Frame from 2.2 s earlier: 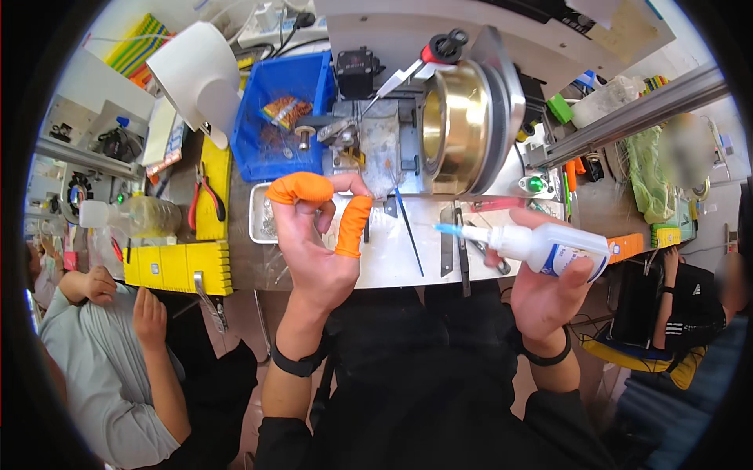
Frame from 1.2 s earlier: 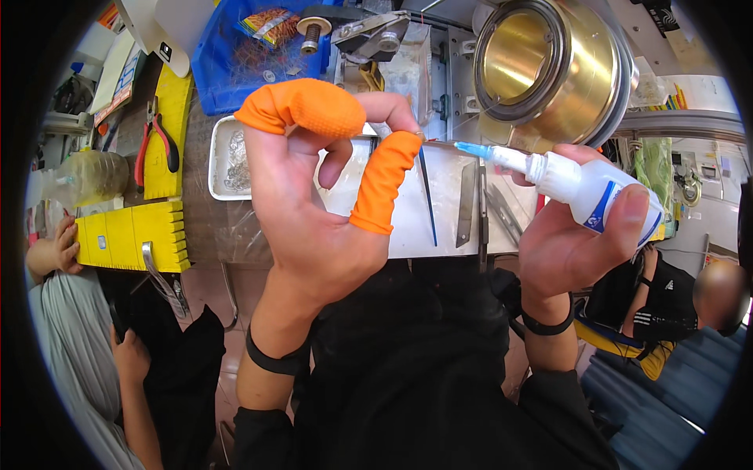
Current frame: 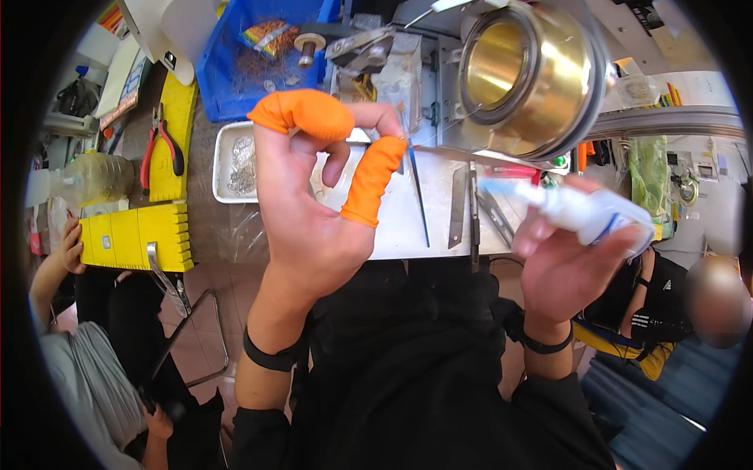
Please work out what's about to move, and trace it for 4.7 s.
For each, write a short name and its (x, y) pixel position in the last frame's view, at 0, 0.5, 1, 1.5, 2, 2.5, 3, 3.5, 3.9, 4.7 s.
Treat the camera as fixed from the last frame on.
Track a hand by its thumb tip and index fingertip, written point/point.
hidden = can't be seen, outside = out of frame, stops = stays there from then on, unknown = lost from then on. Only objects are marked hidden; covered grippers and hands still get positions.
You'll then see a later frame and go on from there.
white glue bottle with blue needle tip: (579, 211) (390, 224) (382, 220) stops
pink lighter: (513, 173) (513, 173) (513, 173) (495, 183) (488, 276) (471, 272) (467, 274) (468, 274) (480, 267) (517, 204)
left hand: (400, 152)/(345, 123) (372, 157)/(336, 133) (379, 150)/(324, 126) (375, 152)/(320, 133) (378, 148)/(317, 127) (369, 152)/(315, 122) (378, 152)/(317, 128) (377, 149)/(318, 129) (380, 152)/(322, 132) (376, 152)/(320, 124)
right hand: (651, 239)/(579, 193) (398, 261)/(413, 233) (522, 193)/(524, 179) (498, 189)/(501, 178) (499, 247)/(473, 284) (478, 246)/(459, 287) (473, 246)/(455, 288) (472, 244)/(456, 289) (496, 237)/(459, 274) (416, 267)/(425, 205)

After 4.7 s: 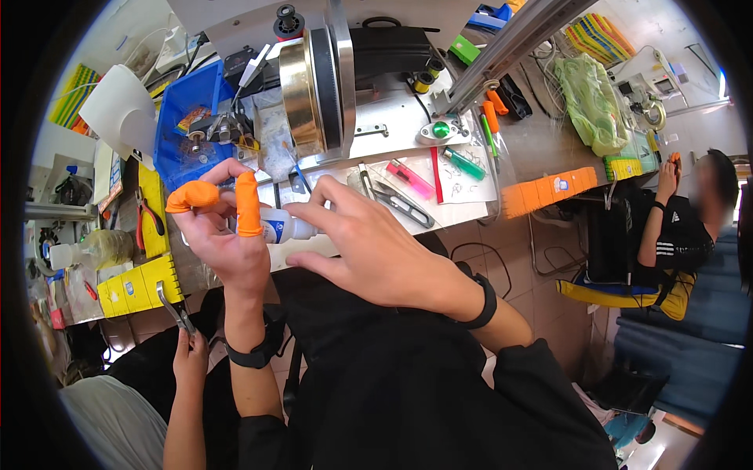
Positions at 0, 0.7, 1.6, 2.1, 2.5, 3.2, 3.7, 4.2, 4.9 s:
white glue bottle with blue needle tip: (286, 227) (455, 193) (350, 162) (346, 160) (343, 161) (347, 160) (347, 161) (349, 163) (381, 175)
left hand: (253, 185)/(211, 181) (258, 183)/(218, 182) (261, 185)/(219, 185) (261, 185)/(220, 186) (261, 186)/(220, 185) (260, 184)/(220, 186) (259, 185)/(220, 188) (259, 186)/(220, 189) (257, 184)/(227, 174)
right hand: (300, 256)/(296, 210) (412, 197)/(421, 172) (387, 145)/(344, 144) (391, 140)/(342, 145) (381, 143)/(342, 143) (385, 145)/(345, 143) (387, 143)/(343, 144) (392, 144)/(344, 144) (422, 161)/(374, 157)

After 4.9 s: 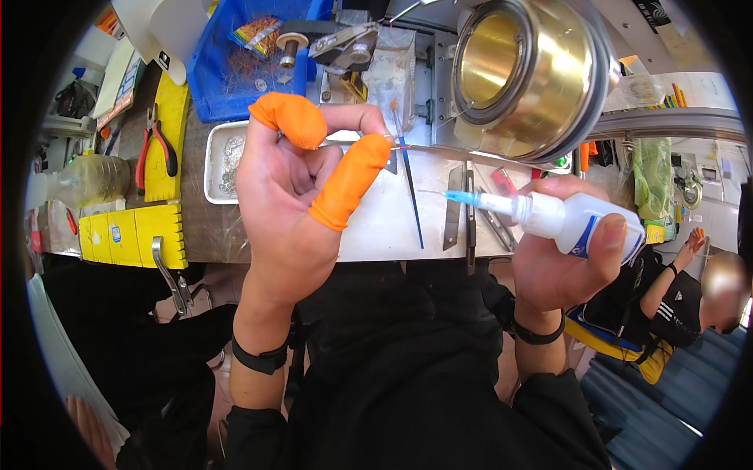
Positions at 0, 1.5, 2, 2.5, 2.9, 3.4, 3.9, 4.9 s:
slim dark utility knife: (471, 223) (471, 223) (471, 223) (464, 221) (550, 263) (517, 242) (481, 236) (459, 248)
left hand: (377, 154)/(329, 122) (348, 150)/(301, 129) (365, 150)/(313, 138) (369, 157)/(315, 145) (378, 157)/(322, 144) (383, 163)/(325, 154) (385, 168)/(324, 163) (384, 166)/(322, 161)
right hand: (619, 234)/(543, 185) (670, 76)/(664, 97) (502, 238)/(497, 225) (480, 238)/(466, 218) (532, 275)/(531, 252) (488, 251)/(507, 201) (469, 244)/(477, 203) (449, 255)/(453, 221)

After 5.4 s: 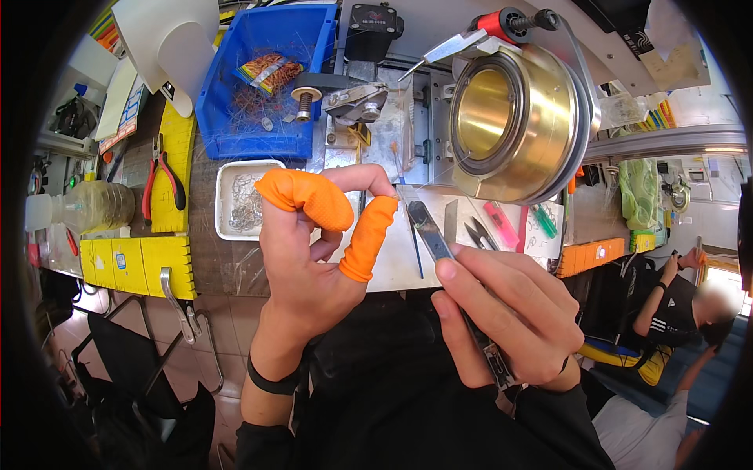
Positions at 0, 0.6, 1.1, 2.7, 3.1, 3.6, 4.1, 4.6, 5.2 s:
slim dark utility knife: (458, 289) (458, 294) (461, 295) (500, 287) (470, 250) (477, 255) stops
small fishing hook with thin line: (397, 196) (397, 197) (399, 197) (401, 203) hidden hidden hidden hidden (559, 305)
right hand: (448, 289)/(452, 266) (446, 299)/(454, 274) (451, 300)/(459, 274) (484, 306)/(502, 267) (488, 274)/(470, 254) (533, 169)/(537, 150) (495, 145)/(488, 128) (581, 311)/(574, 308) (550, 330)/(554, 317)

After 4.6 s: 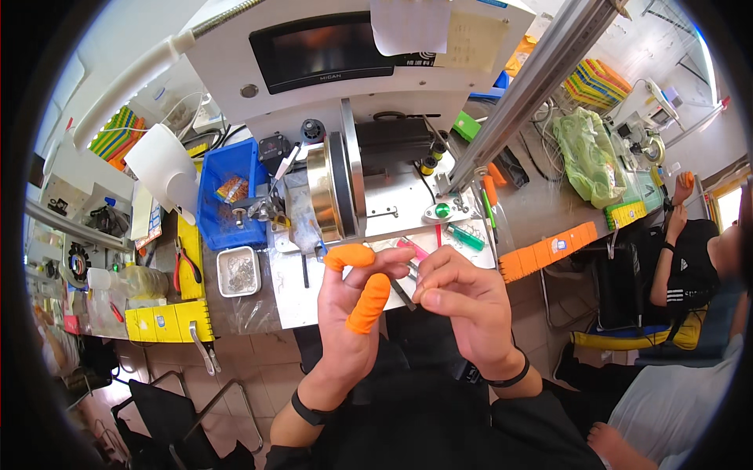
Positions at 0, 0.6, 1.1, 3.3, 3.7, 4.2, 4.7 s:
small fishing hook with thin line: hidden (403, 298) (397, 301) hidden hidden (491, 323) (485, 328)
left hand: (383, 285)/(367, 251) (397, 284)/(389, 261) (386, 283)/(383, 267) (324, 297)/(324, 258) (461, 318)/(466, 295) (478, 311)/(491, 308) (479, 316)/(487, 317)
right hand: (429, 300)/(420, 298) (405, 320)/(405, 308) (400, 322)/(400, 309) (738, 238)/(738, 223) (596, 403)/(590, 405) (500, 332)/(493, 332) (495, 336)/(487, 332)

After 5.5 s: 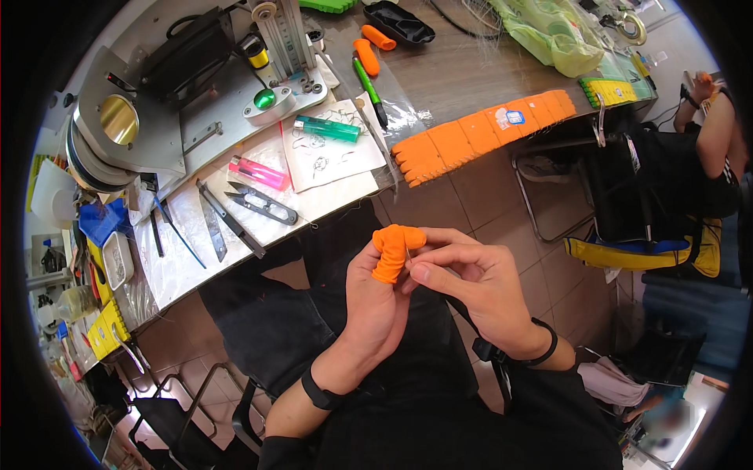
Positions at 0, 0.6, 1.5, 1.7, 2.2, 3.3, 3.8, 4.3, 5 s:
small fishing hook with thin line: (409, 260) (433, 307) (476, 284) (476, 291) (428, 281) (410, 299) (407, 295) (407, 296) (424, 283)
left hand: (397, 242)/(414, 236) (423, 261)/(423, 243) (390, 265)/(421, 261) (392, 274)/(409, 252) (396, 286)/(392, 256) (390, 302)/(379, 229) (397, 289)/(377, 232) (391, 286)/(382, 233) (407, 274)/(385, 217)
right hand: (421, 276)/(410, 262) (453, 306)/(445, 298) (489, 297)/(482, 292) (490, 303)/(483, 298) (445, 294)/(441, 279) (426, 317)/(422, 305) (422, 313)/(416, 300) (424, 319)/(415, 300) (441, 301)/(434, 291)

